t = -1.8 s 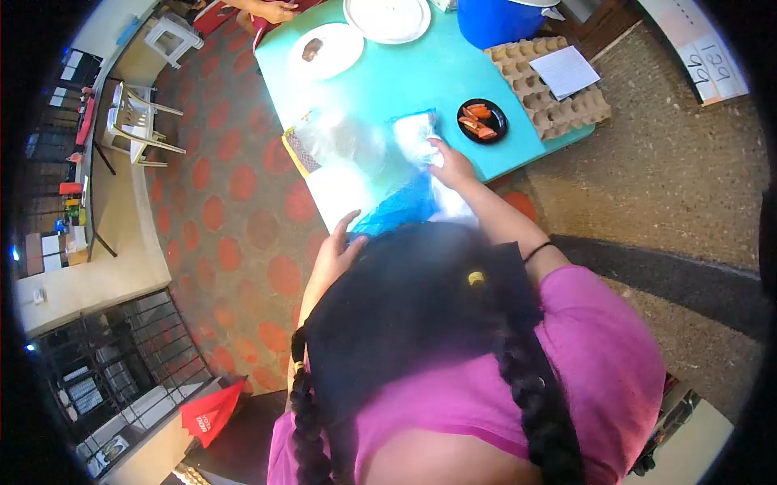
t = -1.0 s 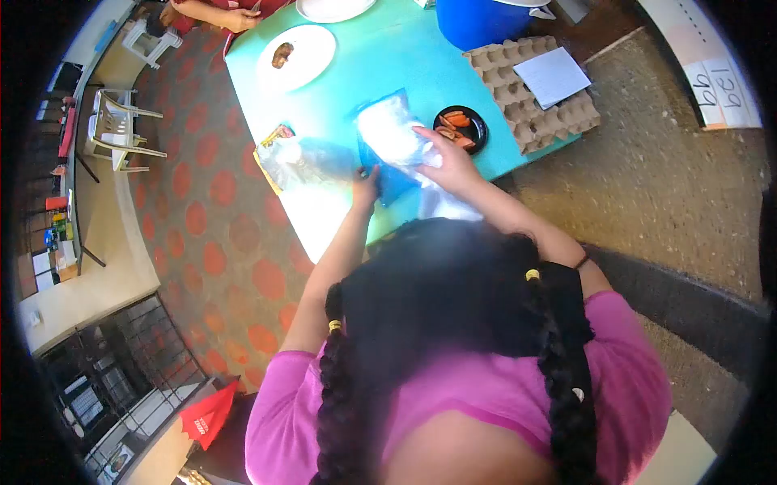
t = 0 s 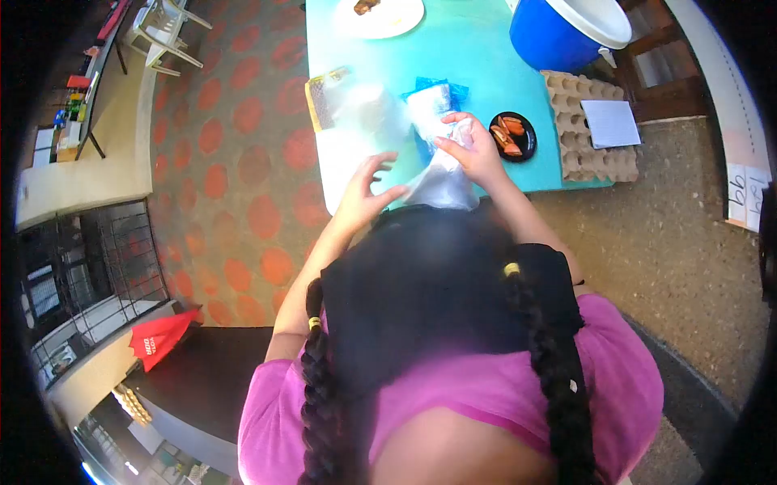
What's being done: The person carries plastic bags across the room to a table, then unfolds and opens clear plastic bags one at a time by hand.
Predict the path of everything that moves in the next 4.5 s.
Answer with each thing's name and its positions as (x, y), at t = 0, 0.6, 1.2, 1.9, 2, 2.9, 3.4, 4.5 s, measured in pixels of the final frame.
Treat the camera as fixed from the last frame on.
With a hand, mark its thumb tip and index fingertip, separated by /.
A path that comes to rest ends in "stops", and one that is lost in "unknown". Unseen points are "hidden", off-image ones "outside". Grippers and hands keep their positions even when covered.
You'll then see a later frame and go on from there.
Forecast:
clear plastic bag: (442, 182) (361, 159) (307, 171) (307, 163) (313, 166) (353, 175) (308, 154) (260, 262)
left hand: (399, 177)/(393, 154) (336, 180)/(335, 183) (318, 196)/(320, 200) (322, 190)/(321, 191) (332, 190)/(329, 180) (319, 197)/(297, 144) (231, 216)/(250, 167) (199, 235)/(203, 215)
right hand: (438, 139)/(444, 118) (414, 137)/(407, 130) (352, 195)/(350, 176) (362, 173)/(347, 160) (350, 197)/(337, 192) (344, 119)/(307, 125) (371, 26)/(352, 8) (317, 297)/(292, 307)

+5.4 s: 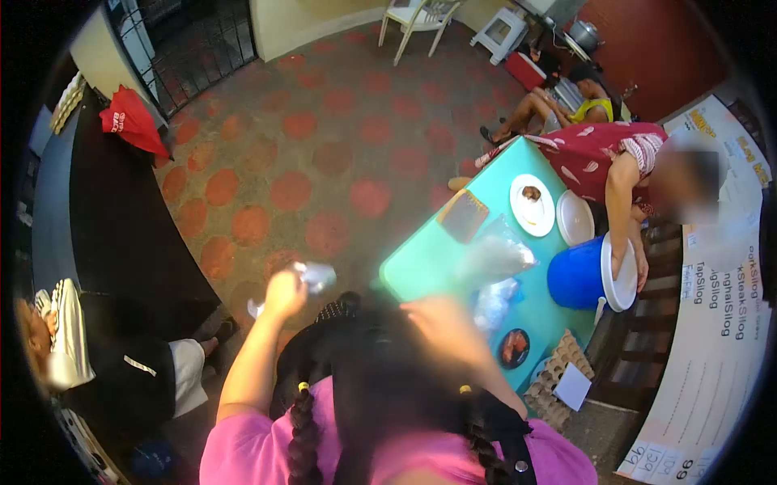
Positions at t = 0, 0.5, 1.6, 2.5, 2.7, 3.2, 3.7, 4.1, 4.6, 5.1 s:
clear plastic bag: (306, 280) (368, 378) (234, 130) (305, 5) outside outside outside outside outside outside
white plastic chair: (418, 18) (418, 18) (418, 18) (418, 18) (418, 18) (418, 18) (437, 21) (440, 32) (423, 48) (362, 65)
left hand: (303, 281)/(299, 280) (368, 380)/(356, 378) (225, 109)/(226, 114) outside/(316, 1) outside outside outside outside outside outside
right hand: (415, 314)/(409, 304) (427, 371)/(420, 366) (362, 150)/(359, 152) (396, 56)/(398, 60) (433, 31)/(435, 34) outside outside outside outside outside

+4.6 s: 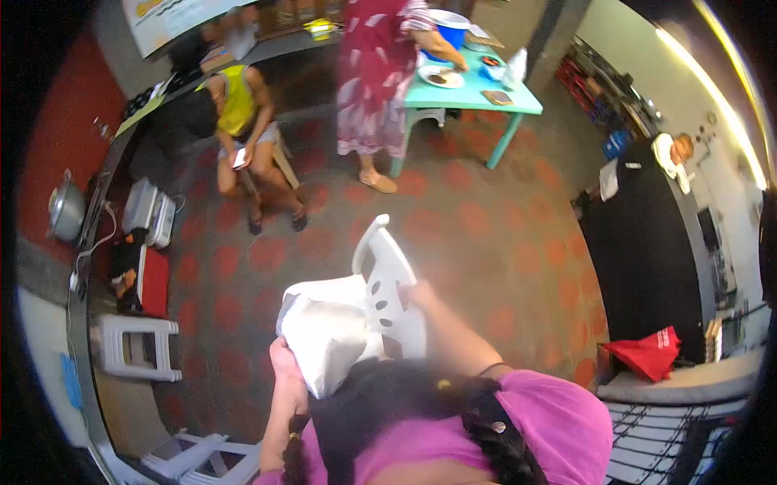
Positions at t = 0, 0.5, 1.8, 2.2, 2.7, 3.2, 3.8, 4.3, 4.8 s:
clear plastic bag: (323, 339) (453, 274) (537, 149) (553, 148) (513, 107) (485, 77) (494, 72) (491, 66) (500, 70)
white plastic chair: (374, 297) (478, 288) (528, 216) (535, 206) (544, 198) (543, 217) (531, 226) (542, 219) hidden
left hand: (287, 330)/(305, 317) (434, 252)/(448, 253) (533, 138)/(538, 147) (544, 137)/(547, 141) (500, 95)/(505, 98) (477, 68)/(482, 72) (487, 64)/(490, 68) (481, 60)/(484, 61) (488, 66)/(492, 68)
right hand: (401, 284)/(403, 291) (544, 298)/(542, 300) (579, 188)/(577, 187) (589, 179)/(586, 180) (599, 154)/(603, 154) (543, 169)/(548, 174) (531, 179)/(530, 182) (526, 152)/(526, 153) (506, 91)/(503, 88)

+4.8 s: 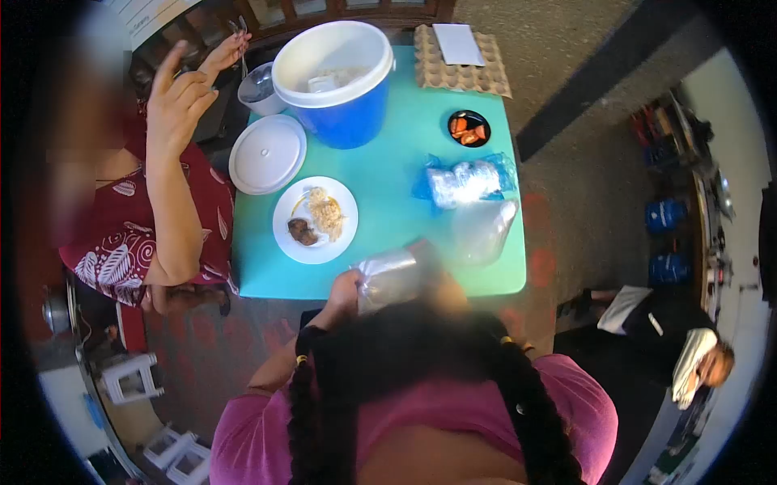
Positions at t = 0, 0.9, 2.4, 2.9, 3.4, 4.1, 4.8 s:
clear plastic bag: (396, 276) (396, 294) (463, 288) (457, 280) (434, 275) (432, 273) (413, 316)
puffed-up clear plastic bag: (481, 230) (481, 230) (481, 230) (449, 199) (443, 218) (460, 205) (447, 201)
folded multicolored cloth: (413, 253) (396, 209) (396, 182) stops
left hand: (359, 271)/(371, 274) (379, 294)/(388, 284) (449, 259)/(455, 244) (448, 232)/(453, 223) (427, 225)/(433, 216) (435, 235)/(441, 225) (393, 306)/(397, 286)
right hand: (423, 290)/(423, 273) (412, 211)/(411, 194) (513, 247)/(518, 218) (469, 250)/(471, 217) (457, 246)/(467, 223) (466, 265)/(479, 222) (438, 278)/(463, 254)

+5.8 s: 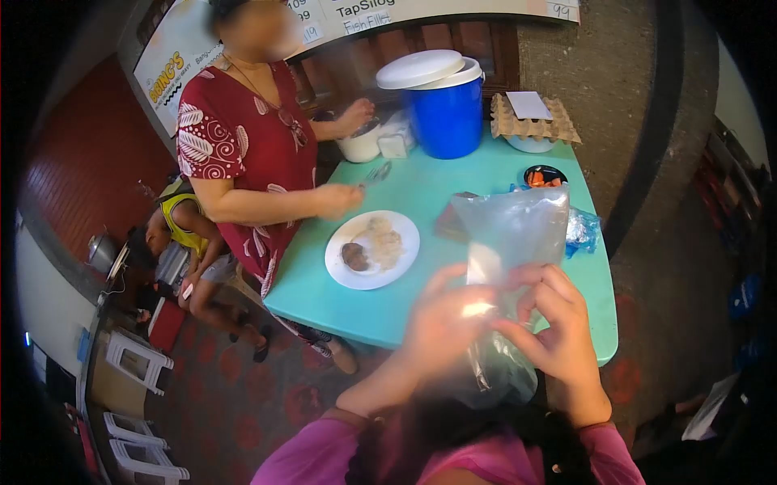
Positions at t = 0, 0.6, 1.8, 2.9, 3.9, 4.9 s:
clear plastic bag: (495, 339) (511, 338) (518, 307) (538, 276) (533, 220) (560, 248)
left hand: (491, 323)/(489, 293) (497, 348)/(493, 325) (518, 307)/(517, 256) (512, 238)/(507, 238) (491, 193)/(488, 195) (544, 244)/(533, 249)
right hand: (498, 323)/(523, 308) (543, 288)/(555, 274) (557, 289)/(569, 270) (585, 232)/(594, 218) (577, 188)/(582, 172) (575, 207)/(578, 202)

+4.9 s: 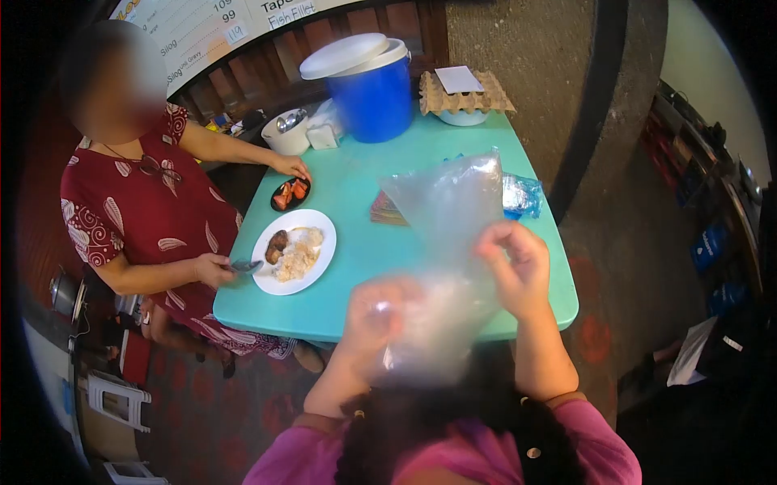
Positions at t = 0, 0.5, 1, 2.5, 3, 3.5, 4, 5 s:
clear plastic bag: (437, 321) (434, 338) (451, 369) (427, 351) (419, 342) (397, 338) (401, 337) (409, 349)
puffed-up clear plastic bag: (452, 206) (452, 206) (452, 206) (499, 231) (499, 224) (467, 238) stops
left hand: (400, 331)/(402, 318) (433, 304)/(424, 293) (358, 347)/(395, 352) (436, 285)/(448, 276) (402, 270)/(403, 262) (393, 297)/(385, 284) (408, 314)/(393, 291) (417, 323)/(414, 313)
right hand: (470, 250)/(476, 242) (459, 291)/(467, 286) (536, 276)/(520, 276) (504, 285)/(501, 279) (515, 273)/(518, 264) (428, 307)/(426, 296) (432, 313)/(438, 308) (434, 322)/(438, 311)

